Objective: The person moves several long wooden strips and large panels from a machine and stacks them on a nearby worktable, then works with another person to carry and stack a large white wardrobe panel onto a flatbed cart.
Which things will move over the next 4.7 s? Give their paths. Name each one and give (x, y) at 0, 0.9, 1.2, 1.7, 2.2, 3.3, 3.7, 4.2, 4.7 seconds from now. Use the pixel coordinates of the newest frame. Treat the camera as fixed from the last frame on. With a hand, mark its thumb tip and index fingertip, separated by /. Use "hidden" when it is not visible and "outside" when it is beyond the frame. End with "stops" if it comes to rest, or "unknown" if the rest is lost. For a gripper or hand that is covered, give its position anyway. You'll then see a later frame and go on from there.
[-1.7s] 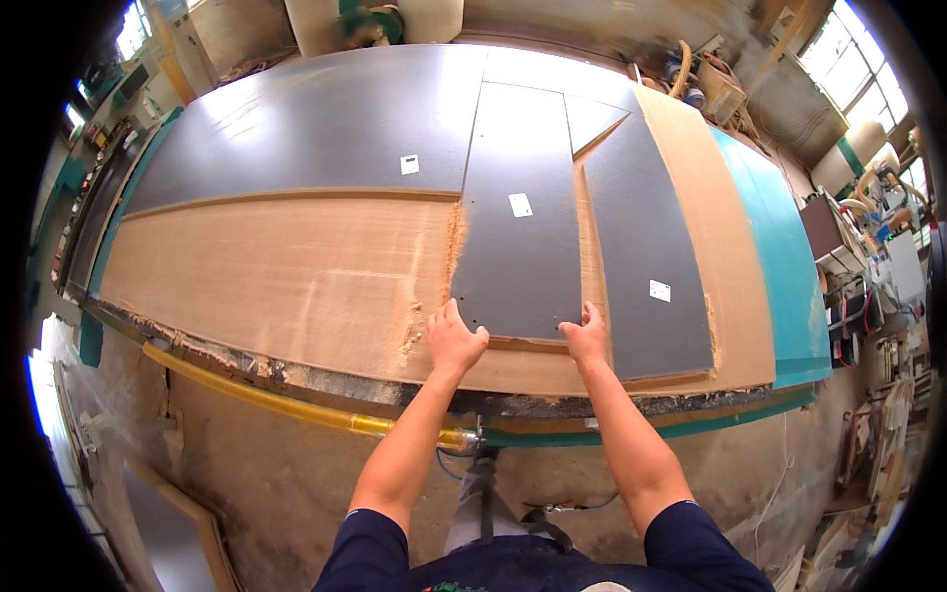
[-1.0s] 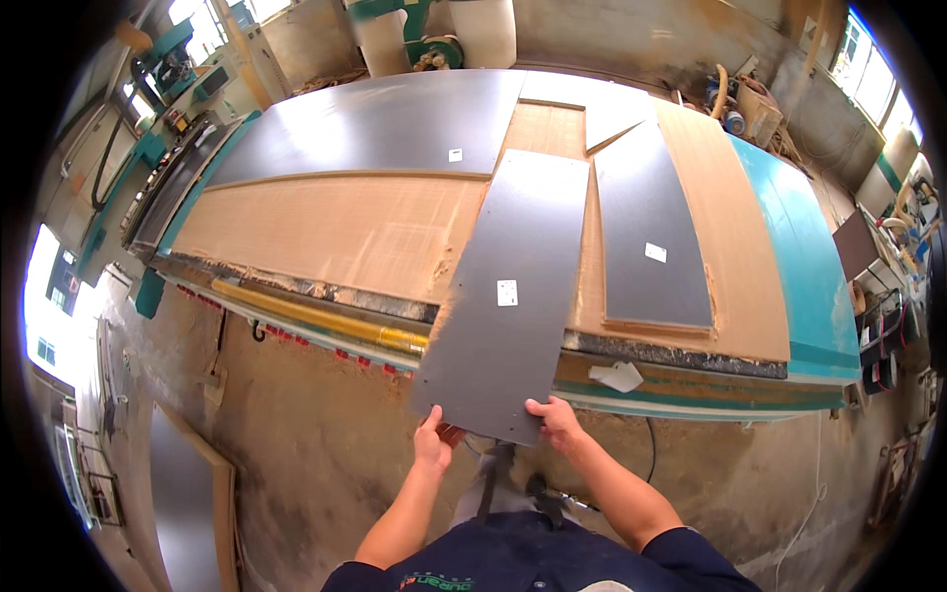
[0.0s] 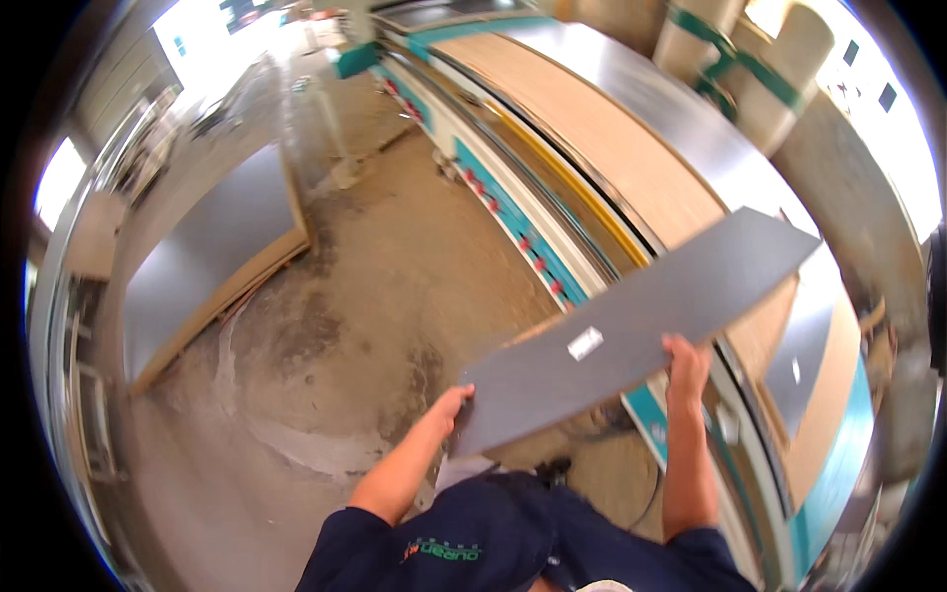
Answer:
long gray panel with white label: (629, 326) (342, 277) (294, 289) (284, 263) (257, 202) (239, 119) (217, 124) (180, 126) (150, 139)
left hand: (475, 385)/(484, 394) (311, 282)/(312, 303) (291, 313)/(316, 321) (274, 265)/(292, 271) (246, 202)/(259, 207) (231, 133)/(238, 142) (207, 135)/(210, 144) (163, 141)/(162, 149) (158, 138)/(158, 142)
right hand: (669, 340)/(673, 329) (351, 276)/(354, 278) (283, 247)/(281, 260) (367, 166)/(373, 169) (282, 122)/(282, 123) (238, 89)/(239, 100) (216, 104)/(218, 109) (188, 102)/(186, 107) (160, 121)/(158, 123)

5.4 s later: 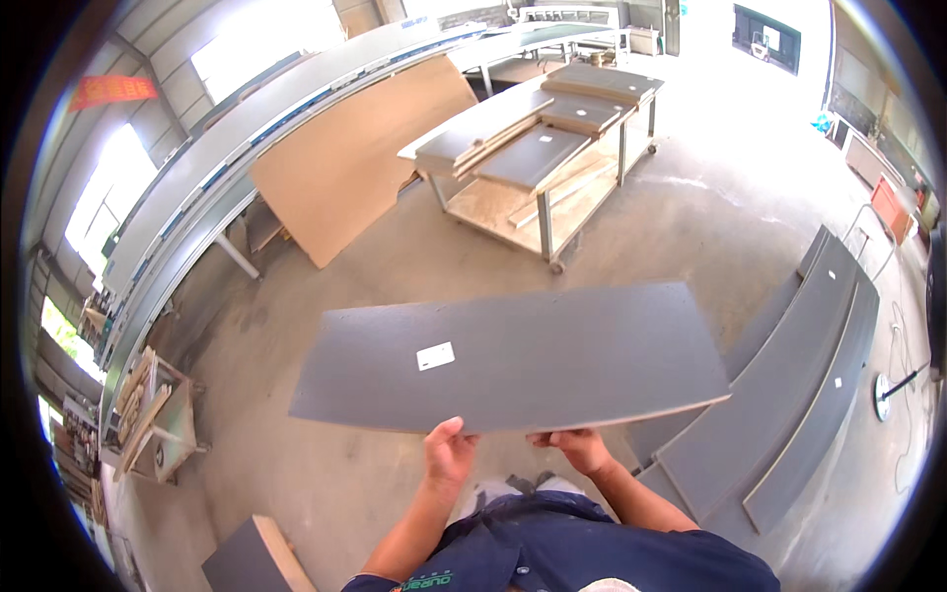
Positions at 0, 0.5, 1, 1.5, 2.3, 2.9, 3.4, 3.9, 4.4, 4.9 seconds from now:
long gray panel with white label: (503, 360) (527, 207) (590, 142) (617, 112) (591, 104) (588, 104) (588, 104) hidden hidden hidden
left hand: (456, 425)/(459, 407) (479, 224)/(485, 211) (567, 146)/(570, 144) (594, 118)/(598, 118) (573, 112)/(577, 112) (624, 153)/(621, 161) (648, 245)/(653, 255) (661, 317)/(664, 325) (650, 365)/(649, 365) (596, 495)/(600, 495)
right hand: (555, 434)/(546, 423) (687, 260)/(679, 259) (698, 207)/(693, 213) (694, 139)/(692, 143) (649, 110)/(647, 115) (656, 155)/(655, 158) (653, 196)/(649, 199) (594, 226)/(590, 232) (488, 349)/(485, 356) (473, 440)/(473, 440)

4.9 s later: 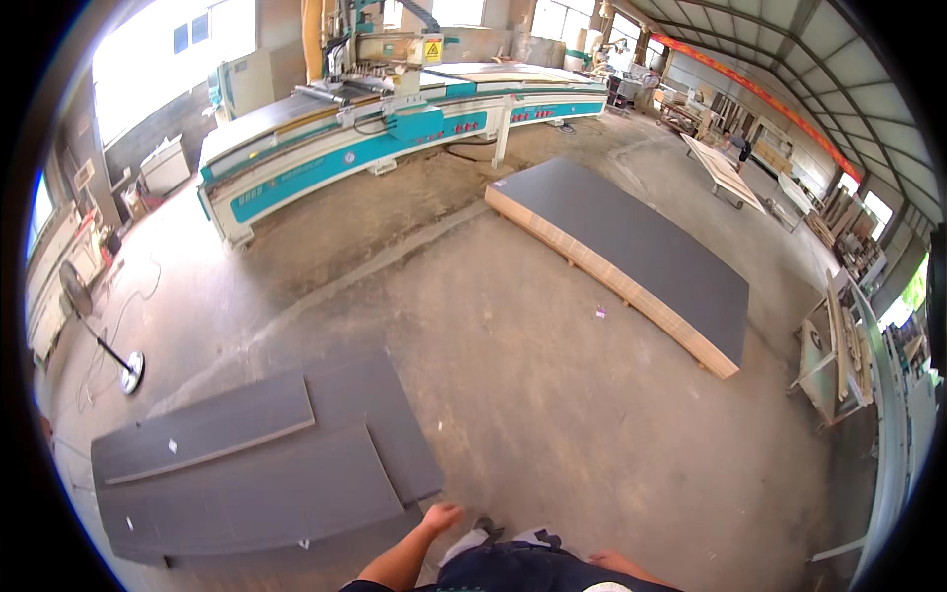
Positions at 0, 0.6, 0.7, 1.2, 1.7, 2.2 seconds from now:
left hand: (451, 515)/(445, 513) (380, 460)/(379, 465) (376, 455)/(375, 461) (320, 229)/(318, 234) (261, 179)/(259, 182) (239, 175)/(236, 172)
right hand: (585, 554)/(584, 553) (521, 306)/(523, 307) (492, 264)/(493, 263) (444, 265)/(446, 269) (347, 179)/(347, 180) (346, 195)/(349, 199)

